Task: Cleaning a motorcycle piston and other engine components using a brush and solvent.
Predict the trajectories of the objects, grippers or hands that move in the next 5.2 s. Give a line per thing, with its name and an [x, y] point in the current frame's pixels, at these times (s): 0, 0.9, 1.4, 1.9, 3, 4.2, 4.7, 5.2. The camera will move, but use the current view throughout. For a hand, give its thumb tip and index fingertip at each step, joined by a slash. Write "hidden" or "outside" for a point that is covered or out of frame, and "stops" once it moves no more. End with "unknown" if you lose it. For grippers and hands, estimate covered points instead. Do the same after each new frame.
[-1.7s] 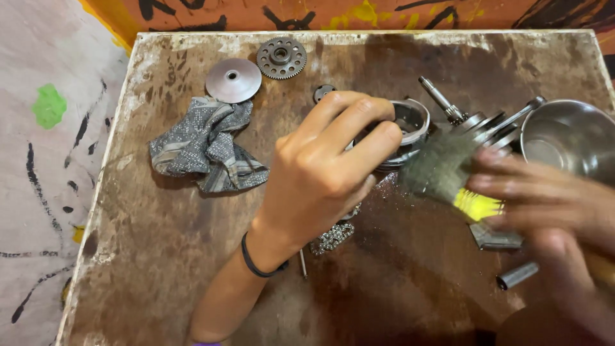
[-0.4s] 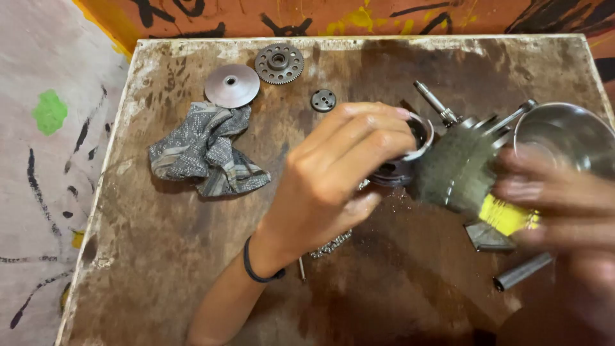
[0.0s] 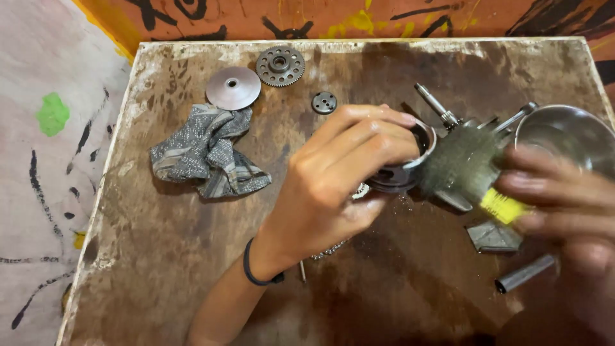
silver metal piston: [400, 156] [391, 165] [395, 177] [396, 170] [401, 174] [393, 188] [397, 171] [391, 167]
paintbrush with yellow ferrule and wooden handle: [504, 206] [505, 229] [506, 221] [493, 229] [483, 239] [475, 276] [439, 266] [436, 261]
left hand: [379, 185]/[407, 153] [383, 183]/[391, 160] [383, 186]/[394, 169] [377, 180]/[412, 118] [379, 177]/[416, 122] [414, 200]/[411, 130] [370, 172]/[410, 126] [385, 154]/[403, 121]
right hand: [600, 255]/[529, 221] [604, 293]/[524, 253] [599, 288]/[520, 255] [570, 283]/[506, 242] [518, 316]/[483, 286] [535, 325]/[507, 282] [497, 316]/[464, 281] [489, 300]/[467, 267]

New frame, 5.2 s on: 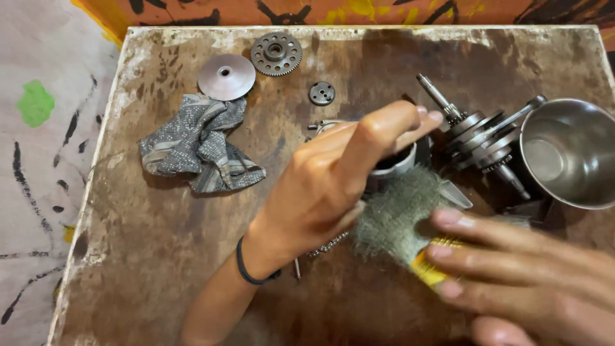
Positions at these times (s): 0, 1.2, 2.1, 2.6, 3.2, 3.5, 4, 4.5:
silver metal piston: [389, 165] [394, 177] [403, 185] [395, 168] [402, 165] [403, 169] [399, 165] [388, 175]
paintbrush with yellow ferrule and wooden handle: [435, 263] [479, 216] [477, 222] [460, 221] [458, 237] [451, 247] [436, 247] [477, 261]
left hand: [384, 151]/[402, 117] [381, 155]/[418, 123] [387, 158]/[417, 124] [375, 159]/[398, 115] [383, 161]/[404, 127] [385, 162]/[408, 128] [380, 161]/[401, 122] [360, 183]/[415, 128]
right hand: [489, 306]/[467, 270] [556, 256]/[493, 229] [532, 266]/[496, 239] [485, 259]/[474, 240] [499, 299]/[476, 263] [491, 280]/[476, 254] [447, 310]/[447, 268] [504, 336]/[489, 296]

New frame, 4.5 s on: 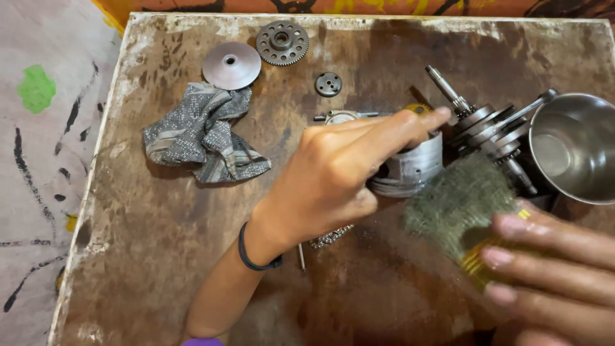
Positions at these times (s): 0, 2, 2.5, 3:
silver metal piston: [407, 163] [423, 159] [432, 167] [373, 114]
paintbrush with yellow ferrule and wooden handle: [488, 255] hidden [549, 199] [539, 204]
left hand: [376, 173]/[442, 114] [394, 165]/[453, 126] [400, 181]/[449, 137] [410, 102]/[373, 118]

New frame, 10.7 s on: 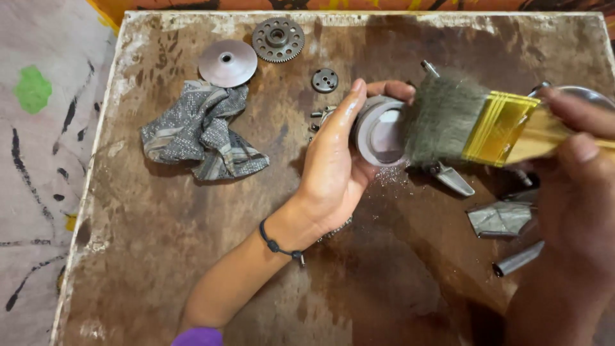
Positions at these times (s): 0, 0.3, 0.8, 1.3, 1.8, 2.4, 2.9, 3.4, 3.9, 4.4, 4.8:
silver metal piston: [383, 131] [380, 129] [380, 126] [383, 132] [385, 142] [392, 136] [393, 139] [387, 139] [383, 135] [395, 133] [391, 138]
paintbrush with yellow ferrule and wooden handle: [500, 130] [484, 153] [460, 147] [474, 159] [481, 146] [442, 187] [495, 171] [513, 146] [493, 158] [458, 173] [500, 146]
left hand: [353, 83]/[403, 95] [352, 79]/[399, 103] [361, 84]/[407, 102] [371, 94]/[412, 113] [366, 90]/[411, 104] [365, 84]/[411, 120] [366, 82]/[413, 109] [361, 83]/[404, 108] [360, 81]/[405, 106] [367, 83]/[410, 111] [369, 88]/[415, 109]
right hand: [561, 153]/[538, 117] [566, 160]/[538, 132] [546, 155]/[523, 132] [578, 141]/[564, 86] [562, 171]/[544, 143] [517, 191]/[497, 155] [577, 179]/[552, 146] [581, 173]/[553, 141] [570, 174]/[546, 144] [553, 174]/[531, 139] [555, 176]/[533, 150]

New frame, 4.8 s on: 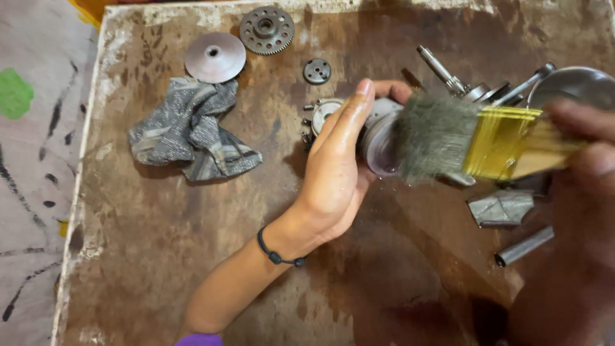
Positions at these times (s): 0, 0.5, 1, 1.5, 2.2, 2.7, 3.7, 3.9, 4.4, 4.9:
silver metal piston: [385, 137] [384, 140] [388, 139] [391, 142] [396, 140] [402, 139] [405, 140] [404, 149] [404, 143] [390, 144]
paintbrush with yellow ferrule and wooden handle: [500, 142] [500, 166] [498, 170] [518, 169] [528, 172] [523, 171] [515, 168] [538, 159] [495, 182] [520, 166]
left hand: [361, 85]/[410, 107] [359, 84]/[410, 121] [356, 90]/[409, 118] [357, 97]/[411, 120] [368, 89]/[419, 118] [371, 90]/[422, 115] [381, 91]/[428, 120] [380, 96]/[430, 116] [375, 88]/[427, 118] [360, 83]/[412, 107]
right hand: [557, 173]/[534, 146] [575, 183]/[545, 164] [568, 138]/[533, 141] [543, 147]/[489, 176] [567, 173]/[508, 199] [479, 196]/[458, 203] [554, 158]/[514, 159] [584, 148]/[534, 145] [583, 189]/[545, 173] [613, 220]/[588, 209]

